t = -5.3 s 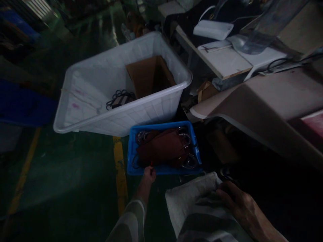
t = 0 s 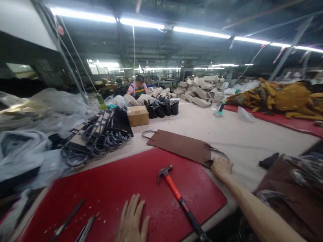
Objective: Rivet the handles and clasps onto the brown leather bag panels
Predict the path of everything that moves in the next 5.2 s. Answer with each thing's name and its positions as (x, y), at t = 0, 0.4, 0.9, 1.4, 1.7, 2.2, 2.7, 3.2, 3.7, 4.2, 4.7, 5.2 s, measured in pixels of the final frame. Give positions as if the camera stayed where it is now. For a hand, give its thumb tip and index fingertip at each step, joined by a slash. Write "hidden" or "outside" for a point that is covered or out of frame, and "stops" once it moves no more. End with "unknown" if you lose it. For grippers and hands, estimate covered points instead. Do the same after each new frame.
brown leather bag panel with handles: (181, 146) (175, 145) (166, 163) (160, 162) (158, 165) (149, 165) (142, 190) (132, 202) (128, 219) (125, 218) (123, 221) (124, 224)
left hand: (142, 215)/(144, 200) (142, 215)/(143, 201) (143, 215)/(142, 203) (139, 212)/(135, 198) (138, 213)/(134, 198) (136, 212)/(129, 196) outside/(119, 238) outside outside outside outside outside
right hand: (211, 162)/(216, 160) (195, 161)/(198, 162) (179, 217)/(171, 206) (158, 207)/(157, 209) (155, 215)/(157, 217) (145, 201)/(147, 200) outside outside outside outside outside outside

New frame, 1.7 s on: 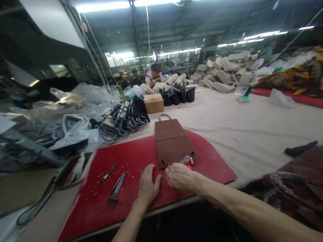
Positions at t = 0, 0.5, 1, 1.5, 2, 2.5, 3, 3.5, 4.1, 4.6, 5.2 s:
brown leather bag panel with handles: (173, 141) (166, 137) (160, 158) (152, 164) (150, 176) (148, 175) (147, 176) (147, 177) (145, 174) (147, 174) (148, 174)
left hand: (157, 175)/(154, 165) (155, 172)/(150, 162) (145, 191)/(145, 185) (138, 200)/(139, 198) (138, 221)/(137, 220) (134, 226)/(135, 227) (131, 233)/(131, 229) (130, 232)/(134, 229) (129, 227)/(134, 220) (135, 228)/(136, 223) (137, 231)/(138, 224)
right hand: (170, 176)/(172, 177) (162, 160)/(164, 161) (159, 231)/(155, 227) outside/(145, 238) (172, 203)/(169, 195) (175, 210)/(179, 201) (167, 205)/(168, 206) (169, 205)/(171, 207) (168, 198)/(170, 197) (172, 200)/(174, 206) (175, 207)/(173, 203)

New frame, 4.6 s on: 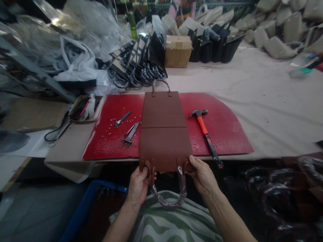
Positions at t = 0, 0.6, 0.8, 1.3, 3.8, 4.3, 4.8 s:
brown leather bag panel with handles: (164, 130) (166, 130) (168, 129) (165, 129) outside (148, 145) (170, 157)
left hand: (150, 167)/(149, 163) (153, 169)/(150, 164) (152, 169)/(148, 163) (139, 166)/(145, 161) unknown
right hand: (189, 156)/(187, 160) (191, 162)/(186, 158) (195, 162)/(189, 158) (191, 159)/(185, 153) (154, 177)/(140, 163) (180, 165)/(176, 166) (191, 159)/(188, 159)

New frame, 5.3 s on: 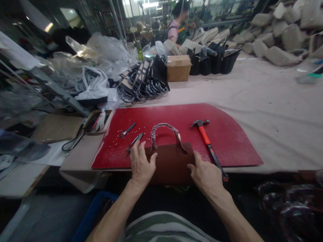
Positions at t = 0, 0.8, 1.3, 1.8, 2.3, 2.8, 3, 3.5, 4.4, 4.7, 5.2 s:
brown leather bag panel with handles: (171, 165) (167, 165) (168, 162) (166, 162) (165, 160) (165, 160) (168, 161) (169, 164) stops
left hand: (153, 153)/(146, 142) (164, 170)/(162, 151) (147, 167)/(141, 150) (151, 165)/(145, 149) (151, 164)/(149, 151) (158, 166)/(157, 151) (160, 168)/(160, 150) stops
right hand: (192, 164)/(197, 156) (168, 168)/(164, 151) (164, 166)/(161, 148) (163, 166)/(161, 150) (161, 166)/(162, 149) (161, 166)/(162, 147) (168, 165)/(162, 148) (176, 169)/(178, 148) (171, 169)/(174, 150) (171, 170)/(173, 150) (168, 169)/(172, 150)

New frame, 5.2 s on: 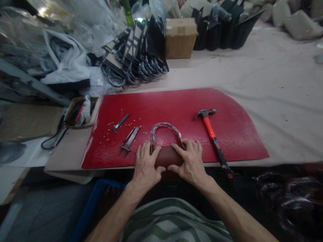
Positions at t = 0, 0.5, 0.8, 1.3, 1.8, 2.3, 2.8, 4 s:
flat dark metal punch: (121, 122) (121, 122) (121, 122) (121, 122) (123, 118) (108, 121) (154, 156) (156, 159)
left hand: (160, 166)/(159, 147) (160, 167)/(161, 148) (120, 142)/(123, 142) (126, 136)/(125, 136) (121, 124)/(120, 122) (113, 119)/(109, 120) (157, 158)/(156, 152) (159, 161)/(159, 157)
right hand: (169, 166)/(172, 145) (169, 165)/(172, 146) (171, 162)/(173, 145) (171, 161)/(173, 145) (173, 159)/(174, 144) (169, 165)/(172, 145) stops

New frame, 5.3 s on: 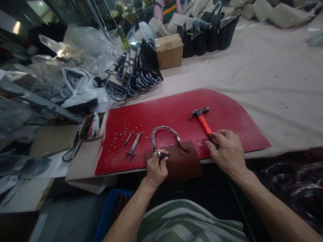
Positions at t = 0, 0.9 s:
claw hammer with orange and black handle: (209, 132) (226, 141)
right hand: (207, 141)/(209, 135) (218, 145)/(223, 154)

